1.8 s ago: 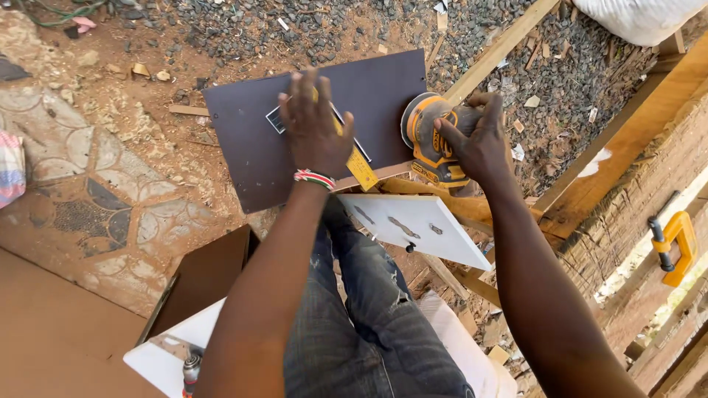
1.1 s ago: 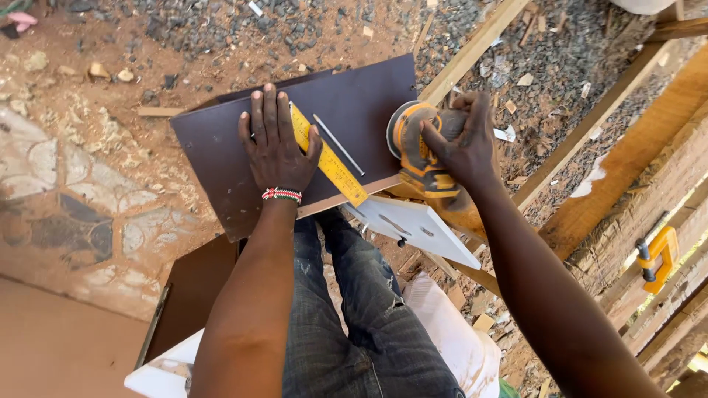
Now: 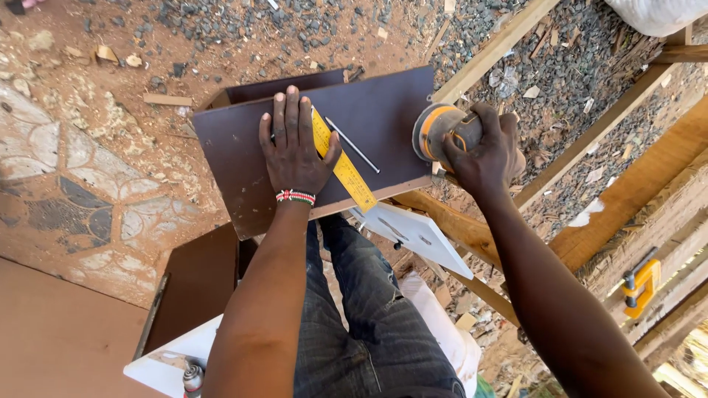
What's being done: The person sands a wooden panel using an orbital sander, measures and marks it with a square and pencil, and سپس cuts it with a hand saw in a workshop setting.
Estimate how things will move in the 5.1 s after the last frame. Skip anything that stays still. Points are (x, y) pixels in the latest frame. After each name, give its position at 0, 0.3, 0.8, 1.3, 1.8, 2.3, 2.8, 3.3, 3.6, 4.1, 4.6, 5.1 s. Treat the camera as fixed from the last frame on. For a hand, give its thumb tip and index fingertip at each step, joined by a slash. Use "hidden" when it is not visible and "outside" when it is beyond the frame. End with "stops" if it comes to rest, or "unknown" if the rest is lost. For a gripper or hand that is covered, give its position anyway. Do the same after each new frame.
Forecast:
orange and black orbital sander: (454, 136) (449, 126) (447, 149) (448, 138) (438, 193) (445, 178) (448, 162) (448, 95) (444, 117) (455, 126) (454, 117) (448, 144)
left hand: (332, 130)/(305, 99) (335, 128)/(328, 94) (345, 130)/(345, 115) (343, 128)/(347, 117) (343, 128)/(348, 115) (342, 128)/(346, 116) (342, 129)/(345, 117) (343, 128)/(350, 117) stops
right hand: (449, 139)/(472, 109) (441, 131)/(464, 101) (437, 155)/(458, 127) (441, 148)/(460, 114) (430, 204)/(449, 179) (437, 187)/(457, 160) (441, 173)/(459, 142) (443, 103)/(461, 65) (442, 128)/(457, 93) (451, 134)/(474, 102) (447, 125)/(464, 91) (442, 153)/(460, 123)

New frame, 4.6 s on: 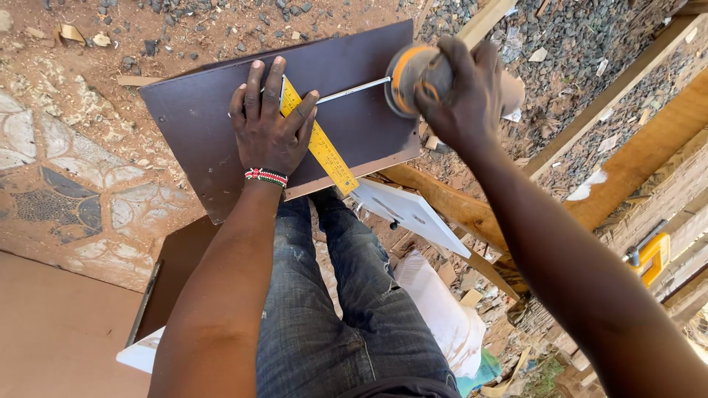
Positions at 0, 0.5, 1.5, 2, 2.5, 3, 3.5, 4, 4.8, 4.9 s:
orange and black orbital sander: (431, 82) (426, 115) (434, 65) (436, 65) (421, 114) (404, 173) (381, 193) (385, 187) (303, 381) outside
yellow try square: (319, 139) (319, 141) (319, 140) (319, 138) (319, 141) (322, 142) (317, 148) (309, 141) (305, 149) (305, 149)
left hand: (312, 103)/(319, 92) (311, 106)/(318, 94) (311, 101)/(317, 93) (313, 104)/(319, 93) (313, 105)/(318, 95) (313, 105)/(317, 97) (303, 117)/(306, 100) (286, 144)/(271, 115) (306, 352)/(264, 314) (301, 387)/(242, 341)
right hand: (424, 92)/(440, 51) (422, 124)/(440, 89) (425, 66)/(448, 27) (427, 66)/(447, 24) (414, 121)/(435, 88) (393, 180)/(420, 147) (375, 192)/(397, 156) (382, 162)/(412, 135) (314, 341)/(331, 297) (293, 368)/(306, 322)

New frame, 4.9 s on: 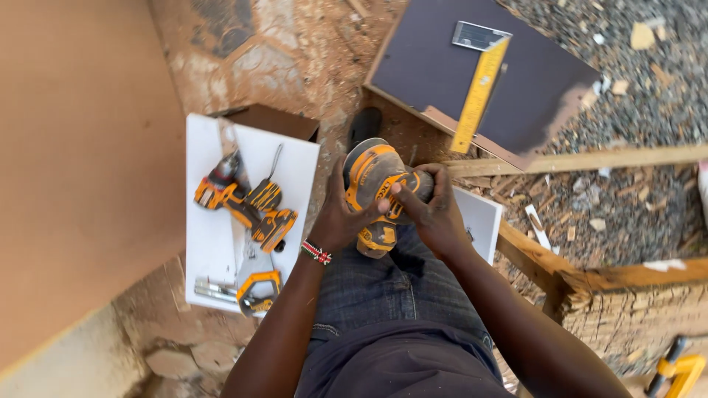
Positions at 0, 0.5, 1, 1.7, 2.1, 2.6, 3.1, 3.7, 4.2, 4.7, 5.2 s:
orange and black orbital sander: (382, 190) (258, 240) (203, 274) (213, 266) stops
dark brown wooden drawer box: (481, 77) (481, 77) (481, 77) (481, 77) (481, 77) (488, 67) (484, 75) (489, 77) (496, 30) (482, 11) (490, 5)
yellow try square: (482, 84) (482, 84) (482, 84) (482, 84) (482, 84) (496, 67) (542, 78) (564, 91) (557, 79) (545, 90) (548, 96)
thin silver pencil: (499, 97) (499, 97) (499, 97) (499, 97) (499, 97) (509, 73) (582, 144) (555, 153) (526, 136) (509, 136) (499, 140)
left hand: (388, 202)/(342, 153) (287, 272)/(240, 261) (173, 280)/(171, 290) (187, 246)/(146, 255) (347, 101)/(346, 85) (494, 44)/outside (561, 43)/(579, 21) (610, 54)/(613, 34) (594, 49)/(608, 28) (578, 62)/(590, 47) (586, 91)/(624, 66)
right hand: (393, 184)/(415, 171) (240, 301)/(231, 247) (338, 283)/(329, 265) (403, 225)/(399, 221) (462, 159)/(459, 159) (507, 85)/(516, 86) (584, 152)/(608, 138) (555, 143)/(541, 163) (540, 123)/(507, 133) (521, 119)/(493, 132) (507, 125)/(485, 124)

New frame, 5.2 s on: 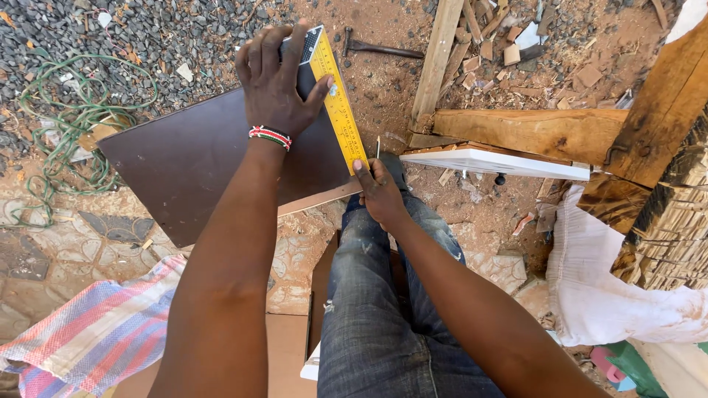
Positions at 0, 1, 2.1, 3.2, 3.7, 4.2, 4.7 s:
dark brown wooden drawer box: (232, 155) (250, 150) (245, 146) (252, 162) (269, 141) stops
yellow try square: (335, 94) (330, 94) (340, 104) (330, 103) (293, 80) (559, 36) hidden
thin silver pencil: (378, 149) (378, 158) (387, 179) (439, 211) outside outside outside
left hand: (331, 75)/(304, 25) (348, 118)/(311, 38) (348, 119)/(312, 47) (331, 113)/(284, 22) (269, 59)/(258, 20) outside unknown
right hand: (357, 161)/(353, 171) (355, 168)/(354, 170) (386, 192)/(396, 173) (393, 191)/(395, 165) outside outside outside

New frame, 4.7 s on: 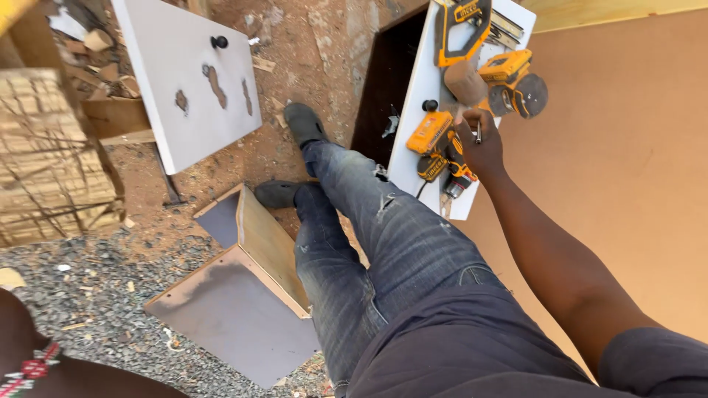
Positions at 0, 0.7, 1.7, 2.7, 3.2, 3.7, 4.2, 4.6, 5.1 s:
thin silver pencil: (479, 133) (468, 81) (483, 77) (484, 69) (447, 106) (258, 297) (238, 286) (218, 280) (223, 260)
hand saw with orange and black handle: (459, 77) (459, 77) (455, 57) (368, 122) (302, 172) outside (161, 331) (158, 336) (161, 322)
right hand: (459, 119)/(466, 113) (455, 96)/(471, 63) (473, 72)/(486, 55) (465, 76)/(478, 56) (435, 149)/(412, 107) (249, 317)/(253, 304) (215, 306)/(219, 293) (214, 297)/(209, 278) (209, 284)/(226, 254)

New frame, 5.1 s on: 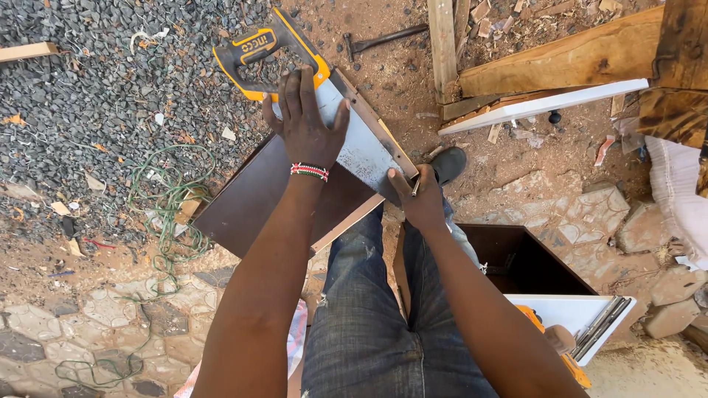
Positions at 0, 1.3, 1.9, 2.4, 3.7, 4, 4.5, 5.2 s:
thin silver pencil: (418, 182) (426, 188) (426, 190) (430, 190) stops
left hand: (344, 97)/(307, 68) (349, 163)/(291, 102) (349, 162)/(292, 100) (351, 163)/(293, 102) (352, 161)/(295, 97) stops
right hand: (394, 173)/(412, 177) (409, 176)/(408, 177) (410, 176)/(409, 180) (412, 174)/(411, 180) (414, 175)/(410, 175) (413, 174)/(410, 176) (416, 180)/(410, 169) (417, 179)/(408, 171)

